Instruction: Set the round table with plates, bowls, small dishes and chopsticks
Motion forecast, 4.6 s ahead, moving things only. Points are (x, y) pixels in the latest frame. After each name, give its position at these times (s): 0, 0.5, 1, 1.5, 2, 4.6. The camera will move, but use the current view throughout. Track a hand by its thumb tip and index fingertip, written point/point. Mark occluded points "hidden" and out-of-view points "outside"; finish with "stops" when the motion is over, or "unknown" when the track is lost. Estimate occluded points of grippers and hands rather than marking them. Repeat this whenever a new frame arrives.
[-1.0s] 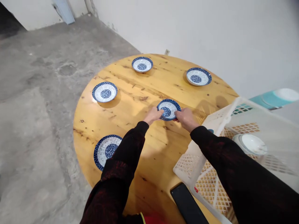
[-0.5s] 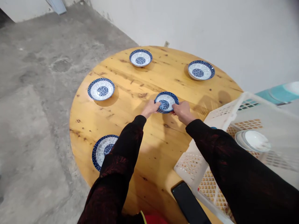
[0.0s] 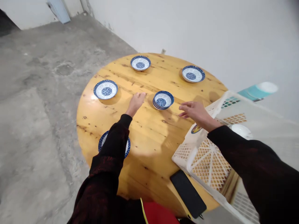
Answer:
blue and white patterned bowl: (164, 99) (164, 99) (164, 99) (164, 99) (164, 99) (149, 120)
left hand: (143, 93)/(145, 97) (120, 167)/(121, 161) outside (64, 220)/(71, 209) (53, 182)/(60, 177) (147, 109)/(148, 109)
right hand: (179, 108)/(178, 107) outside outside outside/(117, 217) (71, 210)/(86, 199) (144, 136)/(142, 135)

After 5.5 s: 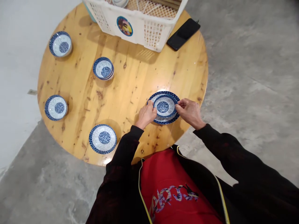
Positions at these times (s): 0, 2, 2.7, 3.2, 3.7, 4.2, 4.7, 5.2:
blue and white patterned bowl: (103, 68) (102, 89) (128, 156) (109, 140) (110, 137) stops
right hand: (177, 107)/(176, 107) (108, 92)/(109, 94) (134, 155)/(135, 149) (116, 141)/(117, 136) (116, 141)/(117, 136) (115, 143)/(116, 138) (117, 141)/(119, 135) (114, 142)/(117, 137)

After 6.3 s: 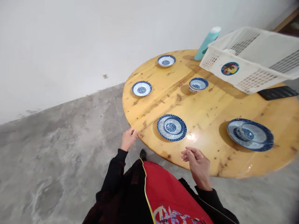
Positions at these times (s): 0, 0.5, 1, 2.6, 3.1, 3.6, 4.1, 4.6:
blue and white patterned bowl: (199, 84) (199, 84) (199, 84) (199, 84) (203, 82) (171, 75) (145, 88) (144, 87)
left hand: (136, 130)/(136, 135) (125, 146)/(126, 151) (103, 122)/(104, 126) (187, 75)/(186, 76) (197, 77)/(199, 77) (165, 70)/(167, 72) (141, 82)/(143, 85) (142, 79)/(145, 83)
right hand: (186, 148)/(186, 149) (168, 157)/(168, 157) (131, 131)/(135, 134) unknown

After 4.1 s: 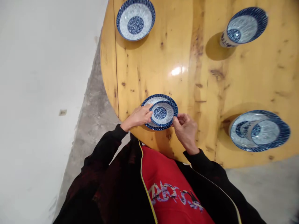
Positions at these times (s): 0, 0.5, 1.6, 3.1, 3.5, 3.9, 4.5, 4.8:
blue and white patterned bowl: (244, 27) (244, 27) (244, 27) (212, 67) (194, 57) (149, 11) (138, 21) (138, 23)
left hand: (152, 112)/(156, 110) (149, 107)/(154, 106) (134, 103)/(139, 103) (203, 66)/(198, 72) (178, 58)/(173, 65) (132, 5)/(127, 13) (123, 13)/(128, 16) (123, 15)/(130, 13)
right hand: (172, 116)/(175, 118) (170, 116)/(175, 118) (171, 113)/(172, 118) (218, 78)/(217, 81) (206, 66)/(204, 67) (155, 26)/(154, 23) (143, 28)/(139, 22) (143, 29)/(140, 25)

